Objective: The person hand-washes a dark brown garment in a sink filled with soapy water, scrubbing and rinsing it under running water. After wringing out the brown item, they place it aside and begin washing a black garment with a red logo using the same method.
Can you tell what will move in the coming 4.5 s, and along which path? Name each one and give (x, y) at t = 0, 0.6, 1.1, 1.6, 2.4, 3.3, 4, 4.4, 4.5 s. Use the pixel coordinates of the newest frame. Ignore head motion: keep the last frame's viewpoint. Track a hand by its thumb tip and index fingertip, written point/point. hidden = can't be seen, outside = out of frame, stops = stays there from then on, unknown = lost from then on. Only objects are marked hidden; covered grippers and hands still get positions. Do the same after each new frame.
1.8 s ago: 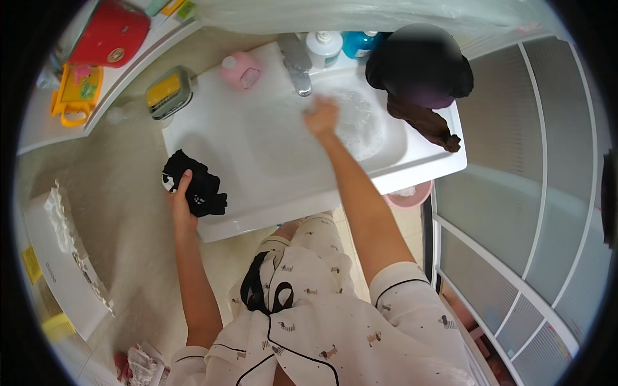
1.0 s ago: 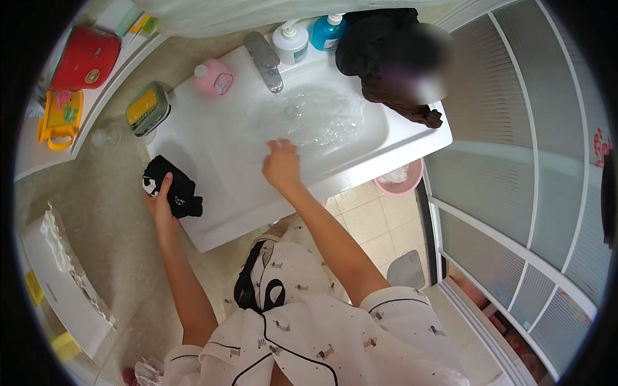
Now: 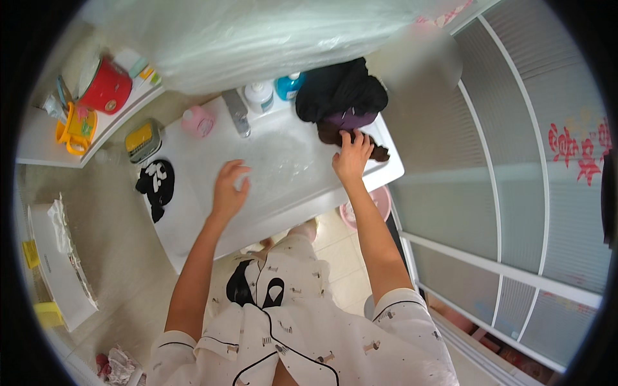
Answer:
dark brown garment: (350, 140) (380, 145) (396, 159) (267, 175) (250, 192) (219, 169) (264, 165) (261, 176) (266, 173)
left hand: (245, 180)/(248, 170) (353, 117)/(359, 95) (351, 145)/(351, 127) (223, 163)/(237, 159) (207, 195)/(206, 177) (138, 182)/(140, 168) (258, 187)/(249, 168) (244, 194)/(244, 185) (239, 181)/(240, 175)
right hand: (343, 153)/(343, 133) (386, 162)/(389, 152) (416, 167)/(427, 151) (307, 174)/(315, 160) (299, 158)/(293, 154) (345, 87)/(342, 94) (279, 181)/(274, 153) (282, 175)/(277, 157) (295, 167)/(287, 150)

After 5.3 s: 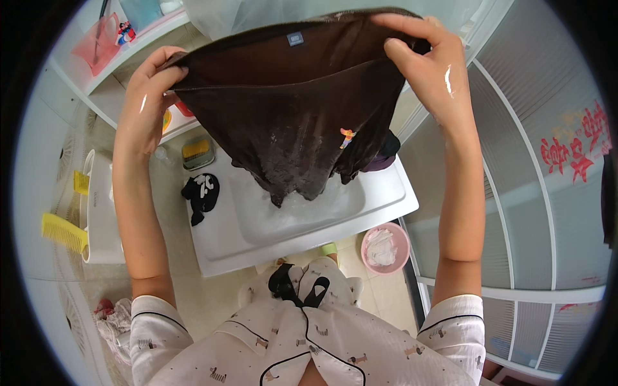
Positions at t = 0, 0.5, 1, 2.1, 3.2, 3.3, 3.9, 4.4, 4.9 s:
dark brown garment: (295, 111) (295, 193) (299, 195) (282, 141) (304, 194) (304, 196) (285, 159) (285, 197) (279, 203)
left hand: (183, 71)/(190, 62) (279, 206)/(278, 185) (289, 225)/(285, 215) (209, 120)/(213, 104) (270, 209)/(273, 211) (262, 207)/(265, 209) (204, 170)/(213, 163) (246, 209)/(245, 203) (290, 219)/(282, 216)
right hand: (398, 52)/(378, 25) (313, 204)/(309, 183) (305, 215)/(306, 207) (350, 117)/(333, 86) (343, 192)/(343, 185) (345, 199)/(346, 191) (340, 138)/(331, 131) (345, 198)/(347, 191) (309, 209)/(317, 196)

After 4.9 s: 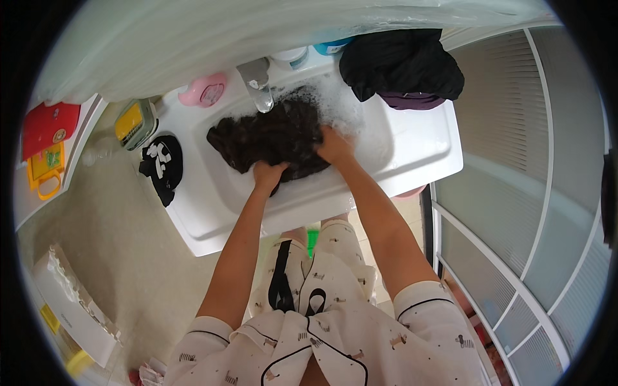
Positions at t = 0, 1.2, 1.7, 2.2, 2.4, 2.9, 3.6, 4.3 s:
dark brown garment: (273, 139) (277, 130) (276, 124) (282, 134) (270, 135) (281, 146) (270, 143) (255, 145)
left hand: (289, 160)/(279, 153) (275, 132)/(299, 138) (277, 134)/(284, 130) (285, 130)/(297, 133) (253, 127)/(268, 123) (272, 140)/(283, 141) (270, 145)/(277, 144) (240, 122)/(252, 119)
right hand: (315, 146)/(327, 124) (294, 139)/(309, 122) (284, 137)/(294, 141) (296, 124)/(319, 103) (259, 165)/(268, 143) (292, 126)/(311, 104) (277, 139)/(289, 131) (240, 157)/(253, 148)

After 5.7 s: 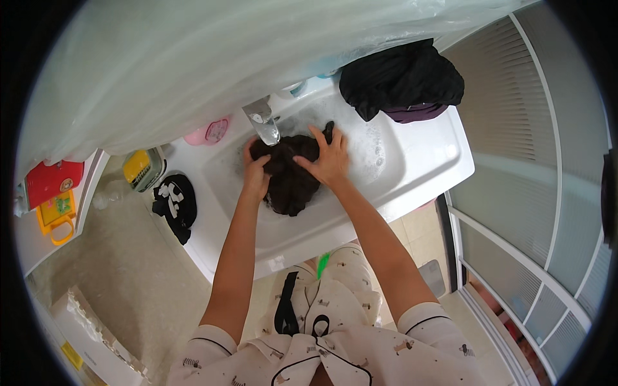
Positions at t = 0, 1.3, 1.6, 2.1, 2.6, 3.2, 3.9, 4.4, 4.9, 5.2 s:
dark brown garment: (291, 170) (295, 173) (291, 170) (283, 179) (289, 160) (277, 170) (288, 160) (271, 168) (286, 166) (289, 176)
left hand: (267, 155)/(262, 144) (285, 140)/(272, 139) (276, 139)/(280, 133) (276, 141)/(287, 141) (308, 192)/(303, 158) (268, 175)/(289, 164) (290, 175)/(278, 172) (259, 167)/(277, 159) (276, 180)/(282, 178) (253, 155)/(262, 156)
right hand: (299, 156)/(314, 129) (313, 157)/(323, 125) (295, 152)/(301, 134) (283, 149)/(290, 140) (321, 162)/(315, 129) (283, 192)/(289, 170) (322, 168)/(327, 148) (271, 214)/(275, 204) (304, 150)/(321, 134) (279, 154)/(294, 127)

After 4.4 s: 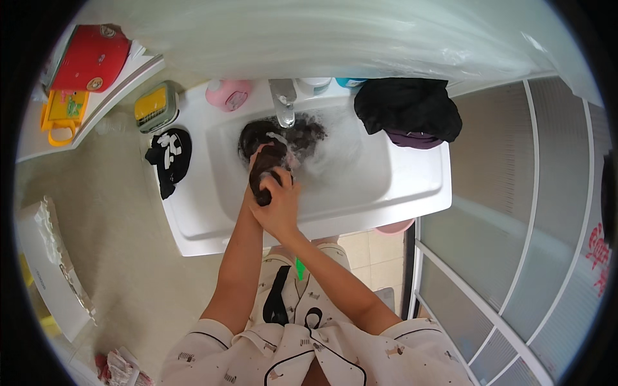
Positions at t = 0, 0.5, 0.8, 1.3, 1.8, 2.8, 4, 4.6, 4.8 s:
dark brown garment: (274, 151) (284, 155) (284, 165) (281, 175) (294, 167) (308, 165) (305, 168) (295, 149) (292, 146)
left hand: (262, 147)/(281, 145) (272, 164)/(277, 164) (259, 135)/(265, 139) (267, 146)/(276, 145) (287, 172)/(282, 139) (295, 156)/(281, 133) (294, 144)/(288, 137) (295, 170)/(295, 147) (280, 171)/(286, 156)
right hand: (262, 191)/(268, 183) (305, 145)/(324, 137) (281, 143)/(302, 123) (279, 144)/(292, 145) (300, 146)/(316, 125) (319, 147)/(336, 128) (314, 139)/(320, 141) (314, 159)/(319, 149) (318, 164)/(318, 153)

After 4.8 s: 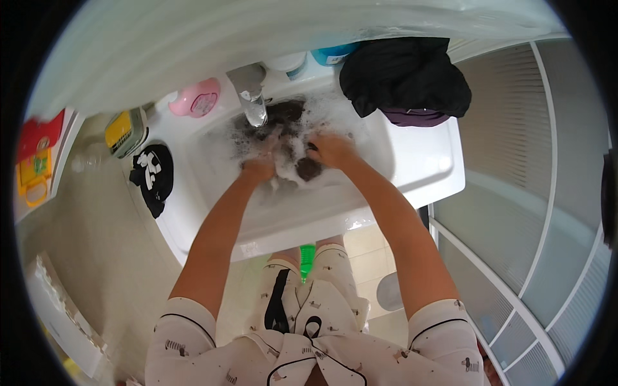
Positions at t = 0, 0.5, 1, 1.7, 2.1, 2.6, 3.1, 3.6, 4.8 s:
dark brown garment: (283, 138) (299, 155) (284, 177) (264, 179) (275, 185) (293, 149) (287, 151) (147, 291) (296, 146)
left hand: (275, 167)/(279, 150) (285, 178)/(287, 173) (265, 166)/(250, 150) (218, 177)/(217, 178) (206, 186)/(215, 176) (285, 167)/(278, 139) (252, 160)/(256, 139) (47, 227)/(37, 161) (290, 171)/(280, 151)
right hand: (313, 154)/(312, 143) (320, 174)/(328, 162) (327, 147)/(344, 145) (323, 195)/(327, 185) (361, 174)/(331, 165) (298, 167)/(305, 128) (323, 160)/(321, 141) unknown

